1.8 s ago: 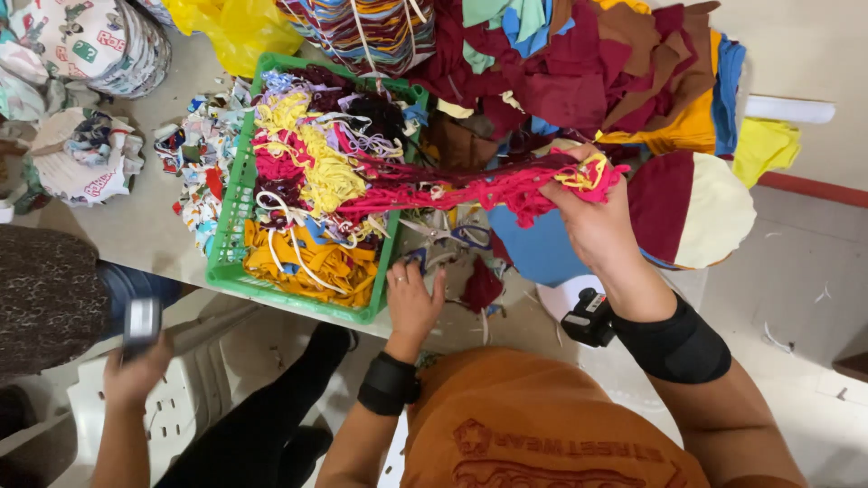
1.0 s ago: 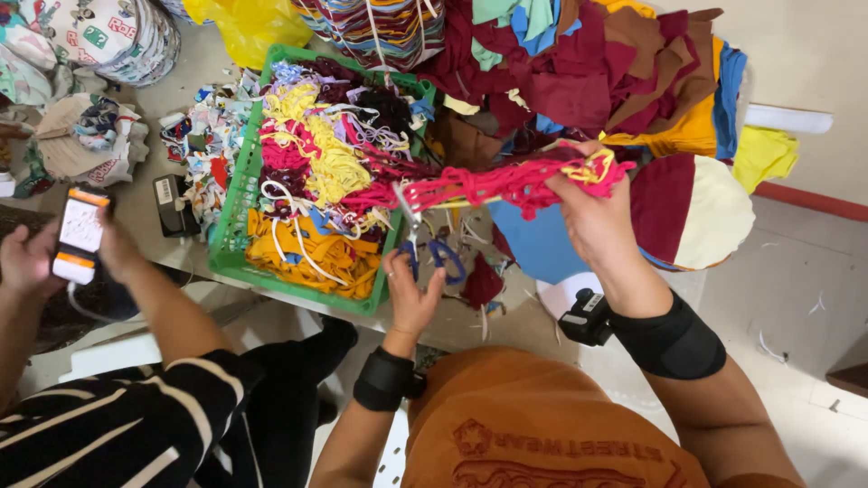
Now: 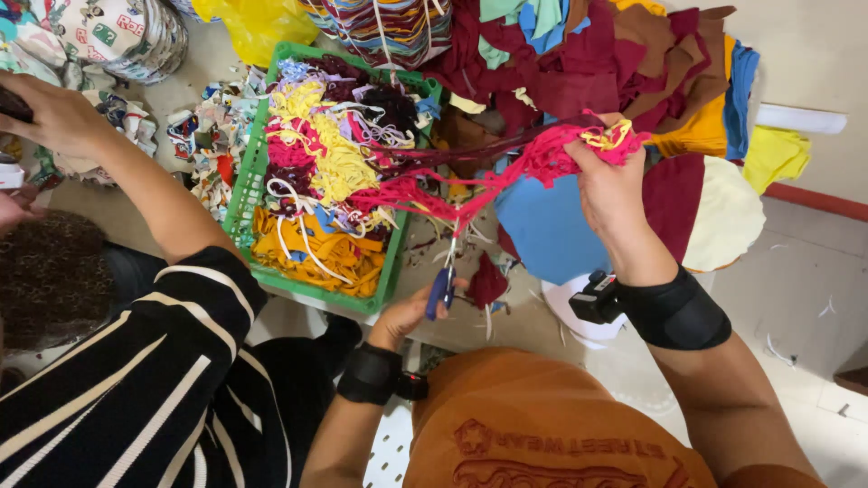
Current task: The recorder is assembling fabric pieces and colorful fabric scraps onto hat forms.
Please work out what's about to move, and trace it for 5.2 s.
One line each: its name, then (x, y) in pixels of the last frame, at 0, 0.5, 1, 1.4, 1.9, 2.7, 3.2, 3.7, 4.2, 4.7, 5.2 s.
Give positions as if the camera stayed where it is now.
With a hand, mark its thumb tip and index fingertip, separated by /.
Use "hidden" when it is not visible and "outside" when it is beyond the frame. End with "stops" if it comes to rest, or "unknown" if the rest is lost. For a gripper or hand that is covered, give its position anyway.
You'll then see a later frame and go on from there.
blue-handled scissors: (446, 274) (443, 266) (449, 224) (454, 233) (451, 212) (444, 244) stops
bunch of pink and yellow fabric strips: (572, 149) (568, 165) (581, 178) (584, 181) (581, 210) (645, 206) (660, 212) (596, 199) (571, 213) (574, 216) (576, 219)
left hand: (448, 310)/(461, 284) (448, 304)/(460, 276) (461, 262)/(471, 233) (469, 271)/(476, 247) (461, 246)/(470, 233) (449, 267)/(427, 255) (534, 248)/(508, 181) (551, 216)/(554, 202) (565, 214)/(561, 188) (563, 228)/(566, 200) (569, 230)/(568, 181)
right hand: (569, 141)/(590, 125) (563, 161)/(580, 144) (581, 178)/(606, 150) (587, 181)/(613, 155) (583, 219)/(597, 191) (662, 208)/(682, 181) (665, 222)/(689, 184) (609, 203)/(634, 168) (574, 225)/(584, 207) (599, 224)/(605, 203) (579, 230)/(605, 193)

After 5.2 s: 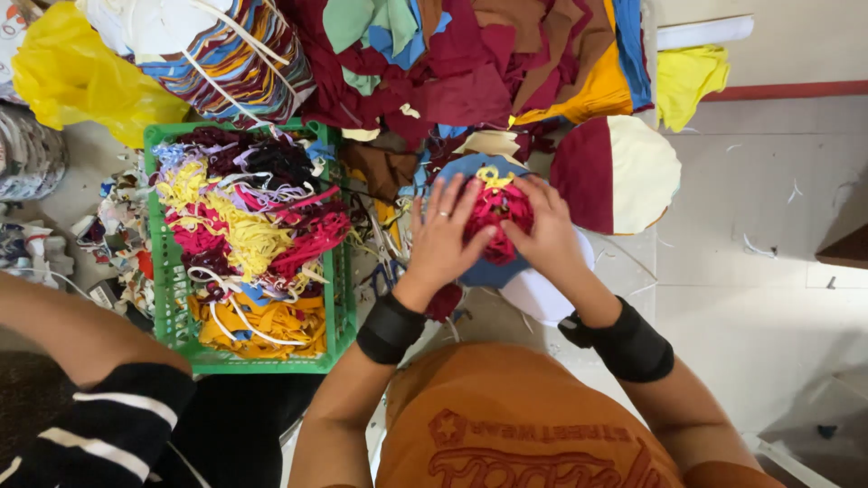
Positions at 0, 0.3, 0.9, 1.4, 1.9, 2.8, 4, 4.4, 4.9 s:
bunch of pink and yellow fabric strips: (496, 217) (497, 216) (490, 218) (489, 218) (489, 214) (485, 220) (497, 226) (495, 227) (496, 235)
left hand: (493, 231)/(475, 181) (486, 233)/(481, 184) (469, 231)/(462, 214) (462, 238)/(450, 214) (465, 236)/(460, 234) (475, 247)/(468, 206) (490, 261)/(487, 206) (496, 259)/(488, 211) (480, 204)/(478, 200)
right hand: (504, 225)/(518, 180) (509, 227)/(519, 193) (513, 232)/(524, 191) (489, 266)/(503, 219) (489, 260)/(489, 249) (497, 256)/(508, 215) (526, 214)/(536, 215) (516, 224)/(520, 192) (502, 196)/(507, 186)

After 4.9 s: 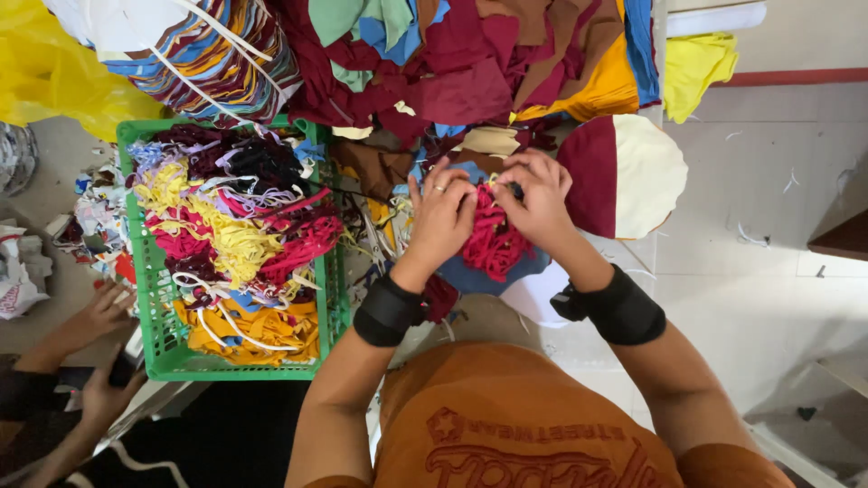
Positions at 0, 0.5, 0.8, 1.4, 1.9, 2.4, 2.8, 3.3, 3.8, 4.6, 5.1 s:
bunch of pink and yellow fabric strips: (491, 230) (488, 229) (487, 225) (486, 227) (477, 226) (481, 212) (477, 215) (473, 219) (475, 219) (484, 215) (478, 211)
left hand: (475, 198)/(472, 195) (482, 226)/(463, 180) (454, 192)/(436, 162) (449, 170)/(443, 163) (451, 229)/(441, 214) (451, 240)/(442, 235) (446, 239)/(445, 212) (448, 244)/(439, 227) (429, 243)/(425, 232) (481, 243)/(469, 198) (419, 246)/(428, 208)
right hand: (497, 190)/(502, 179) (489, 197)/(492, 171) (510, 171)/(506, 157) (509, 174)/(516, 169) (480, 222)/(480, 177) (484, 265)/(488, 254) (485, 256)/(492, 236) (490, 256)/(504, 208) (492, 253)/(491, 220) (500, 219)/(506, 183) (469, 265)/(465, 222)

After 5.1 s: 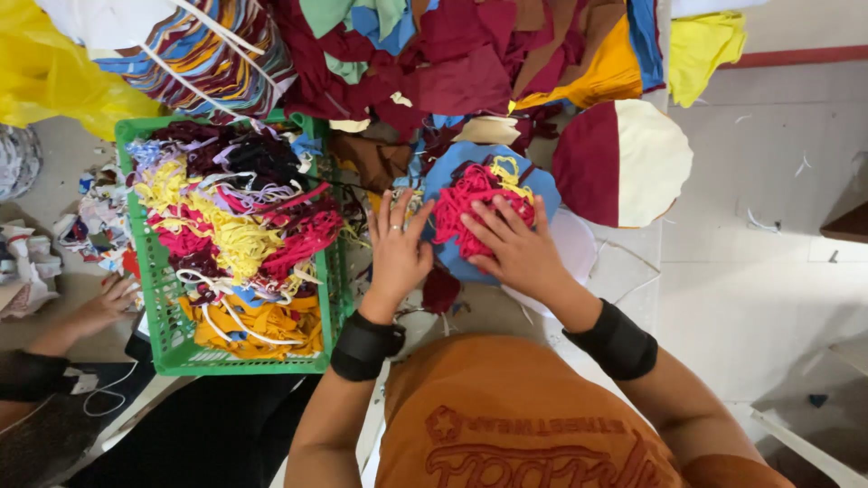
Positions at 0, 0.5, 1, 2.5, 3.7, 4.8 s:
left hand: (422, 241)/(430, 203) (444, 248)/(442, 242) (407, 229)/(421, 197) (469, 247)/(467, 223) (464, 251)/(459, 240) (465, 242)/(457, 218)
right hand: (471, 260)/(467, 217) (463, 262)/(457, 224) (461, 252)/(456, 229) (476, 266)/(480, 256) (535, 200)/(545, 198) (505, 205)/(502, 172)

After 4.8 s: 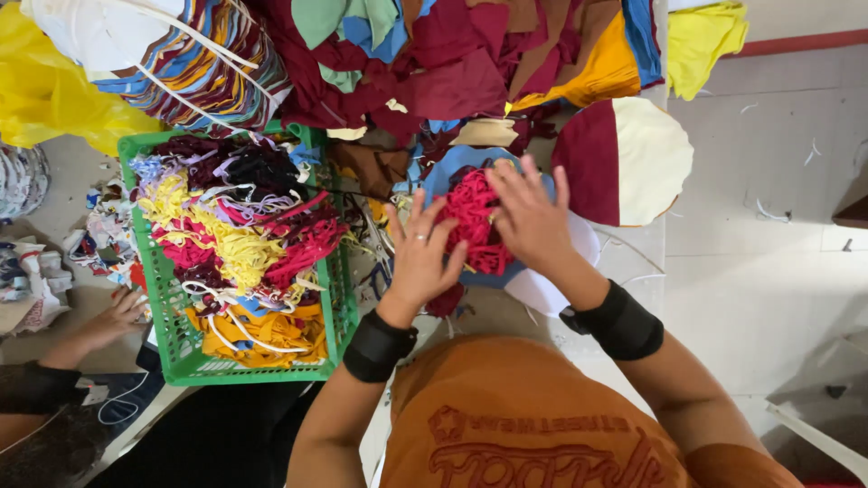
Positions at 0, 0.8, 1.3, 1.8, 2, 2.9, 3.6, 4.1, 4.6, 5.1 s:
bunch of pink and yellow fabric strips: (479, 217) (483, 211) (481, 212) (489, 214) (489, 215) (492, 219) (493, 231) (486, 224) (486, 209) (485, 208)
left hand: (463, 245)/(454, 221) (444, 262)/(446, 243) (459, 261)/(454, 247) (523, 257)/(521, 205) (520, 258)/(519, 207) (496, 246)/(464, 191) (480, 214)/(481, 181) (450, 237)/(460, 208) (461, 263)/(458, 258) (449, 251)/(432, 214)
right hand: (502, 207)/(498, 173) (480, 279)/(474, 238) (491, 262)/(499, 245) (534, 179)/(533, 163) (535, 174)/(542, 167) (515, 189)/(524, 162) (496, 198)/(497, 187) (511, 196)/(512, 156) (476, 282)/(470, 240) (475, 259)/(459, 225)

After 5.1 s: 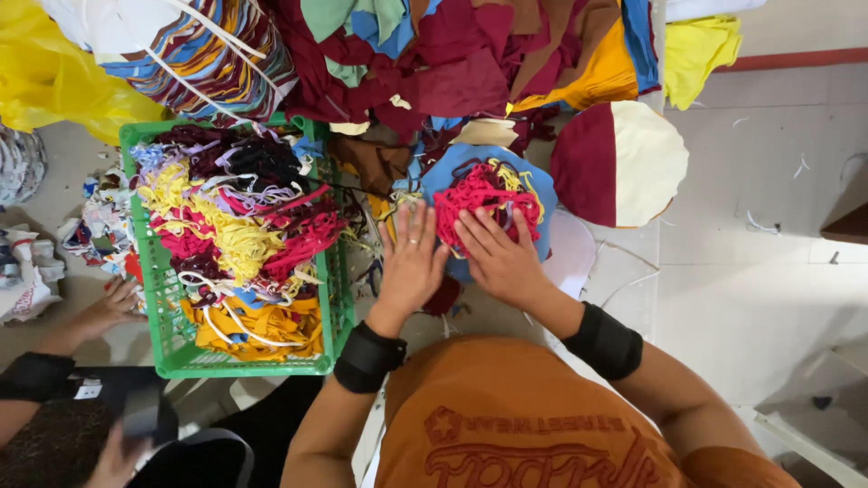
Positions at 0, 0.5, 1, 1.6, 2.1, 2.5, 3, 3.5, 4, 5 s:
bunch of pink and yellow fabric strips: (484, 206) (488, 209) (484, 212) (482, 210) (495, 211) (495, 215) (492, 223) (501, 218) (495, 213) (493, 216)
left hand: (446, 248)/(430, 210) (462, 243)/(447, 201) (487, 256)/(481, 209) (482, 275)/(495, 244) (496, 243)/(481, 192) (499, 234)/(481, 178) (486, 207)/(487, 167) (503, 229)/(507, 189) (508, 259)/(506, 206) (479, 201)/(470, 160)
right hand: (473, 256)/(458, 222) (484, 256)/(503, 208) (495, 222)/(504, 183) (500, 250)/(512, 205) (531, 203)/(548, 183) (516, 192)/(527, 183) (506, 193)/(511, 184) (558, 227)/(558, 210) (521, 248)/(526, 241) (509, 184)/(519, 163)

